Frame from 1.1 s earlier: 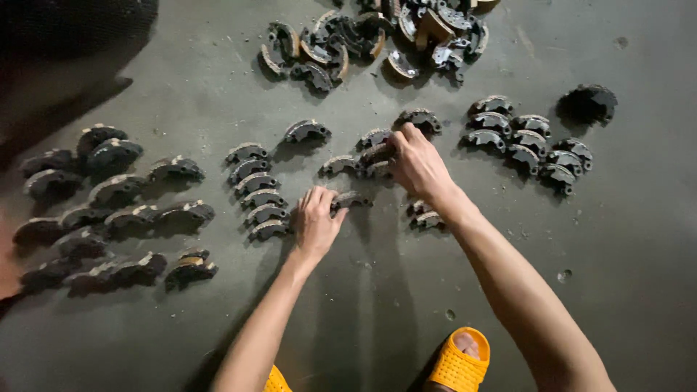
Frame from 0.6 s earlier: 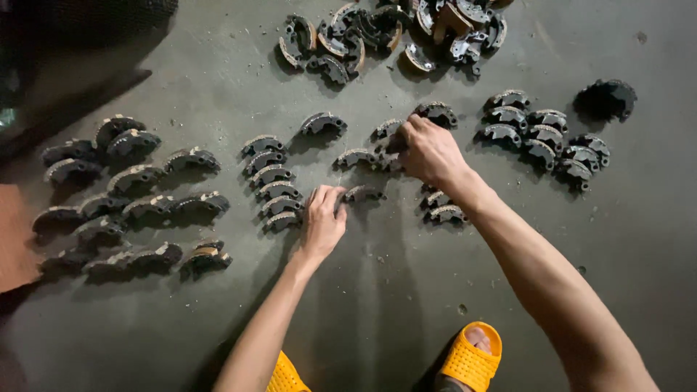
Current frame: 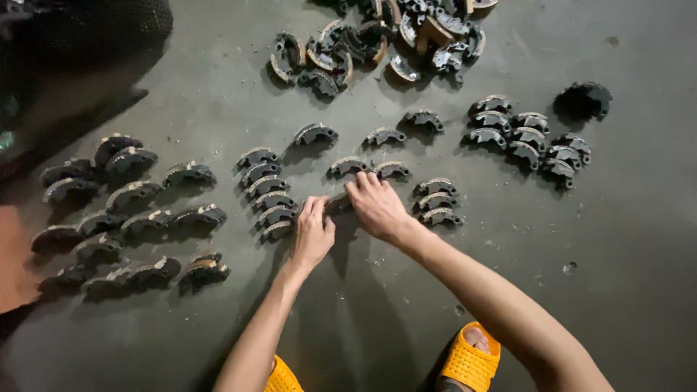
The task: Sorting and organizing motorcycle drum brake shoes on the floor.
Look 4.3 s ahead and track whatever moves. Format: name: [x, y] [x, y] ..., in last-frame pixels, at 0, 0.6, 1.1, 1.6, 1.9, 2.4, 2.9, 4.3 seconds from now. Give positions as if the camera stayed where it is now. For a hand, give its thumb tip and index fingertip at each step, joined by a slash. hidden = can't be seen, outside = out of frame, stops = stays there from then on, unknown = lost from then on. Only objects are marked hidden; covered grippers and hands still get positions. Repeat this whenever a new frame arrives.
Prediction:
curved dark brake shoe with tan lining: [342, 201] [335, 206] [329, 215] [330, 213] [353, 221] stops
curved gray brake shoe: [391, 170] [391, 170] [391, 170] [391, 170] [391, 170] [391, 170] [380, 167] [478, 205]
left hand: [327, 222]/[331, 200] [330, 231]/[330, 200] [322, 234]/[333, 199] [336, 230]/[339, 203] [344, 236]/[341, 204] [359, 244]/[344, 194] [342, 215]/[325, 185] [335, 205]/[327, 188]
right hand: [363, 204]/[357, 188] [355, 204]/[354, 201] [349, 213]/[353, 201] [360, 230]/[349, 192] [444, 201]/[440, 189] [439, 214]/[446, 193] [391, 179]/[382, 160] [488, 212]/[486, 200]

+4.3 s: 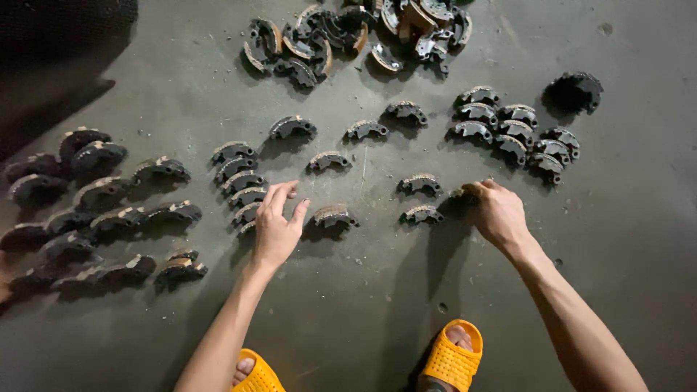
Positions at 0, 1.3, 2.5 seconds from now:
curved gray brake shoe: [366, 130] [354, 186] hidden
left hand: [308, 202]/[299, 184] [315, 203]/[312, 184] [362, 196]/[362, 181]
right hand: [470, 206]/[468, 194] [356, 196]/[349, 182] [422, 187]/[421, 181]

